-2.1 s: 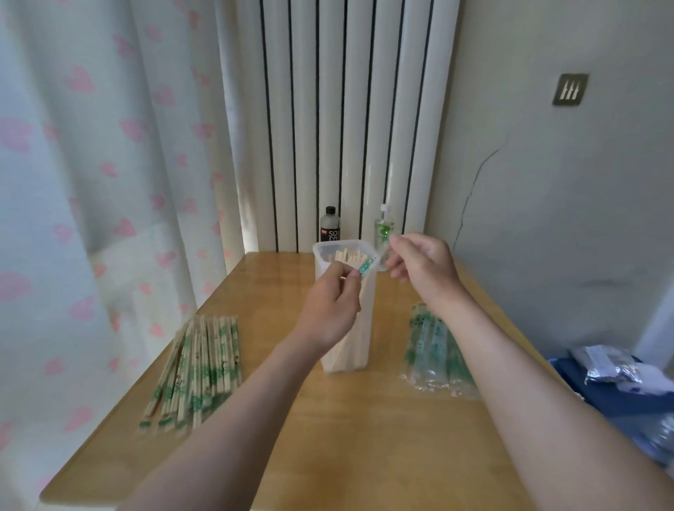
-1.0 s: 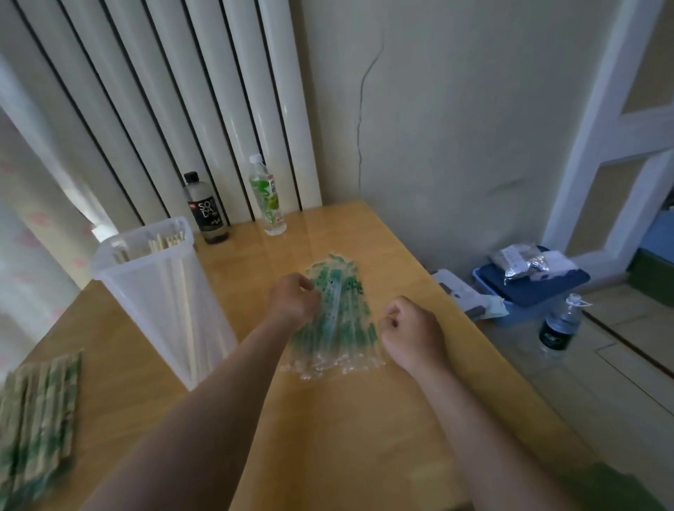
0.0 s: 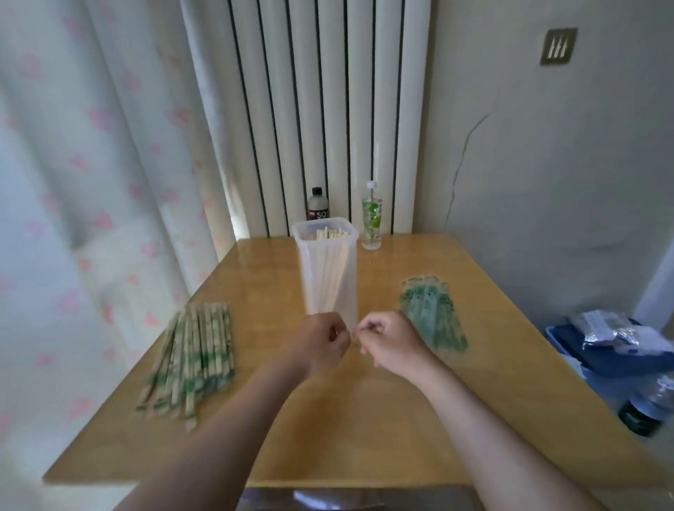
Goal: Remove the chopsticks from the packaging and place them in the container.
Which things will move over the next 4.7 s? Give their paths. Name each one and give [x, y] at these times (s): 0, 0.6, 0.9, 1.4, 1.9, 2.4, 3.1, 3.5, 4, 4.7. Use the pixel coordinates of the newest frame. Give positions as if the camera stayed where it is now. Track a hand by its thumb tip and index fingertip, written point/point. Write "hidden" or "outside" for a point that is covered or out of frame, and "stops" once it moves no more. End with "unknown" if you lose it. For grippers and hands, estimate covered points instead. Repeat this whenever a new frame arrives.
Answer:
clear green-printed chopstick wrapper: hidden [191, 379] [193, 379] [191, 365] [205, 343] [244, 350] [340, 320] [354, 314] [352, 310] [352, 306]
pair of wooden chopsticks: hidden [191, 377] [193, 377] [191, 365] [205, 343] [244, 350] [340, 320] [354, 314] [358, 306] [365, 301]
left hand: [343, 333]/[345, 339] [175, 373]/[178, 357] [177, 374]/[187, 365] [172, 374]/[178, 357] [166, 376]/[166, 357] [227, 348]/[225, 341] [338, 318]/[337, 333] [350, 312]/[349, 327] [345, 308]/[346, 324] [339, 306]/[339, 323]
right hand: [364, 331]/[357, 344] [222, 365]/[216, 378] [189, 389]/[209, 399] [200, 386]/[205, 401] [216, 369]/[217, 382] [256, 362]/[265, 364] [352, 308]/[343, 312] [377, 295]/[368, 295] stops

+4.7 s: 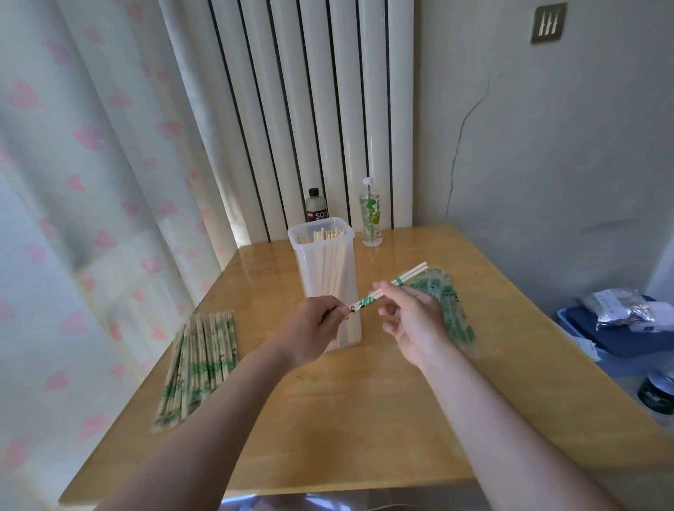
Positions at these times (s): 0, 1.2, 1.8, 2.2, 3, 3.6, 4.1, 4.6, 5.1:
clear green-printed chopstick wrapper: [356, 306] [260, 282] [238, 261] [238, 275] [303, 274] [406, 286] [422, 299] [423, 303] hidden
pair of wooden chopsticks: [369, 299] [413, 278] [350, 214] [328, 257] hidden hidden hidden hidden hidden
left hand: [342, 307]/[343, 323] [257, 280]/[260, 296] [236, 255]/[244, 267] [237, 273]/[245, 283] [302, 271]/[311, 284] [407, 275]/[408, 280] [417, 287]/[418, 296] [421, 286]/[419, 297] [377, 304]/[380, 311]
right hand: [376, 289]/[372, 290] [449, 264]/[440, 270] [362, 182]/[361, 194] [324, 220]/[322, 204] [334, 218]/[340, 236] [489, 296]/[484, 302] [483, 319]/[484, 325] [483, 320]/[484, 324] [409, 310]/[406, 319]

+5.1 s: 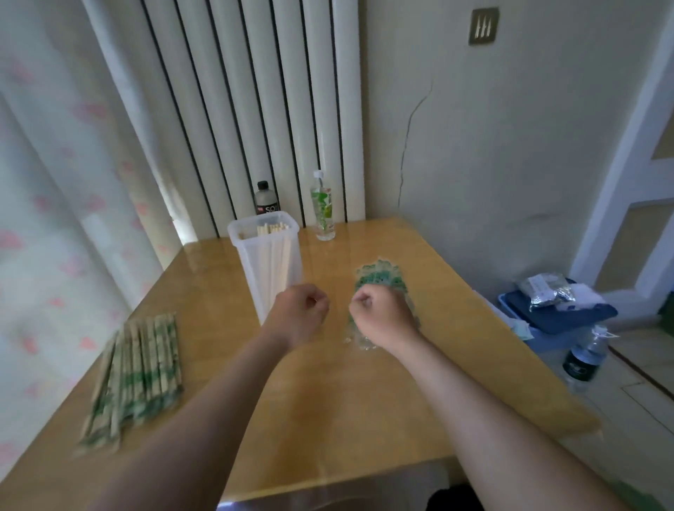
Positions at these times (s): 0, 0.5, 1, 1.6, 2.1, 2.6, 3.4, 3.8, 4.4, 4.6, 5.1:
clear green-printed chopstick wrapper: hidden hidden hidden [131, 359] [188, 343] [235, 331] [307, 306] [302, 305] [262, 316] [203, 287] [185, 236]
pair of wooden chopsticks: hidden hidden hidden [131, 359] [188, 343] [235, 331] [313, 299] [326, 286] [344, 289] [354, 295] [327, 233]
left hand: [323, 300]/[327, 307] [132, 374]/[138, 378] [107, 395]/[108, 385] [105, 397]/[107, 387] [112, 400]/[115, 386] [241, 329]/[246, 326] [302, 303]/[305, 322] [279, 312]/[281, 332] [250, 318]/[255, 333] [186, 280]/[199, 293] [179, 248]/[199, 261]
right hand: [355, 304]/[352, 313] [219, 358]/[210, 372] [129, 383]/[149, 389] [155, 367]/[158, 374] [224, 361]/[225, 365] [291, 302]/[280, 317] [324, 284]/[316, 288] [341, 271]/[335, 273] [385, 262]/[365, 266] [396, 270]/[378, 277] [365, 209]/[352, 220]

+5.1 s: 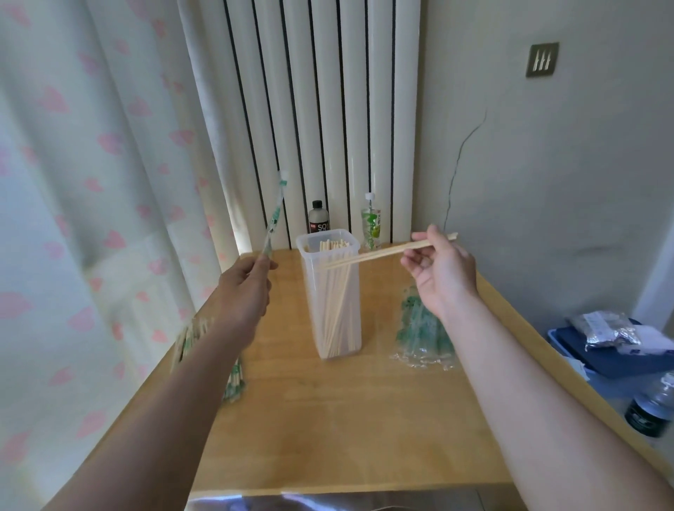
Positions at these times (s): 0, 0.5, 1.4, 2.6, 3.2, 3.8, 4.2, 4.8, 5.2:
translucent plastic container: [333, 294] [333, 294] [333, 294] [333, 294] [333, 294] [339, 292] [332, 291] [332, 271] [326, 274]
clear green-printed chopstick wrapper: [268, 245] [265, 247] [292, 255] [429, 318] hidden hidden hidden hidden hidden
pair of wooden chopsticks: [390, 251] [340, 234] hidden hidden hidden hidden hidden hidden hidden
left hand: [262, 255]/[275, 267] [258, 257]/[274, 269] [284, 266]/[300, 278] [427, 309]/[424, 312] [443, 305]/[433, 312] [323, 240]/[323, 234] [338, 288]/[323, 263] [334, 276]/[317, 243] [327, 271]/[309, 247]
right hand: [427, 231]/[414, 240] [337, 199]/[355, 224] [333, 215]/[338, 241] [478, 331]/[477, 335] [477, 331]/[475, 336] [354, 262]/[354, 250] [320, 293]/[333, 264] [322, 277]/[336, 251] [322, 269]/[333, 248]

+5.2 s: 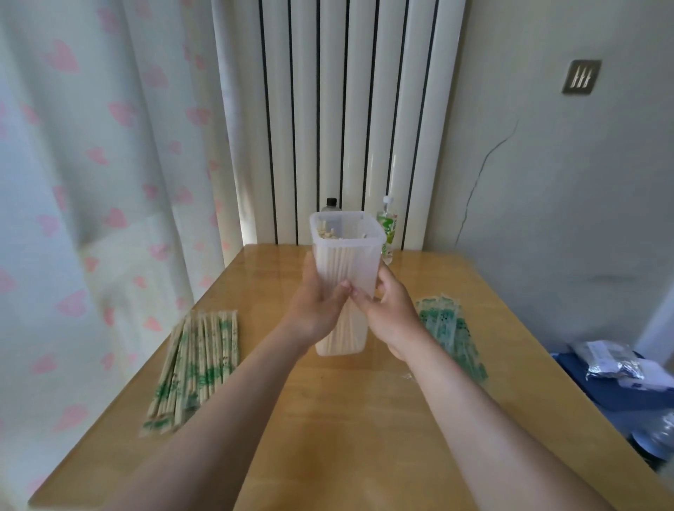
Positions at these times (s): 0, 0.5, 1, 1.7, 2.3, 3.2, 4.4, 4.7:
translucent plastic container: [345, 282] [364, 286] [369, 290] [350, 302] [338, 300] [337, 295] stops
left hand: [349, 280]/[330, 251] [354, 287]/[344, 251] [359, 290]/[352, 249] [332, 318]/[324, 286] [316, 329]/[308, 305] [180, 378]/[175, 365] [179, 383]/[173, 370] [181, 384]/[174, 371]
right hand: [344, 278]/[356, 255] [369, 281]/[378, 254] [378, 299]/[384, 280] [364, 303]/[370, 274] [353, 313]/[361, 292] [238, 368]/[240, 381] [239, 372]/[239, 378] [247, 373]/[233, 371]

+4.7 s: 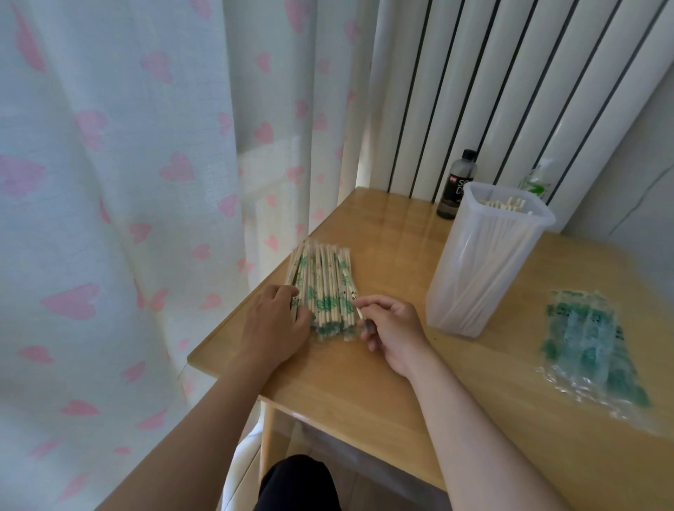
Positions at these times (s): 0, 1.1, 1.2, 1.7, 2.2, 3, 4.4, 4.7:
clear green-printed chopstick wrapper: [351, 292] [488, 308] [475, 310] [490, 305] [475, 303] [454, 208] [500, 218] [590, 257]
pair of wooden chopsticks: [351, 292] [488, 308] [475, 310] [507, 306] [519, 308] [528, 288] hidden hidden
left hand: [304, 303]/[297, 290] [510, 311]/[481, 305] [515, 311]/[489, 298] [504, 309]/[473, 310] [476, 305]/[451, 310] [468, 207]/[456, 235] [504, 231]/[503, 253] [605, 268]/[598, 287]
right hand: [364, 312]/[352, 306] [540, 297]/[519, 297] [525, 300]/[506, 302] [540, 301]/[523, 299] [584, 300]/[555, 297] [630, 280]/[601, 286] [569, 161]/[553, 200] [620, 215]/[621, 225]

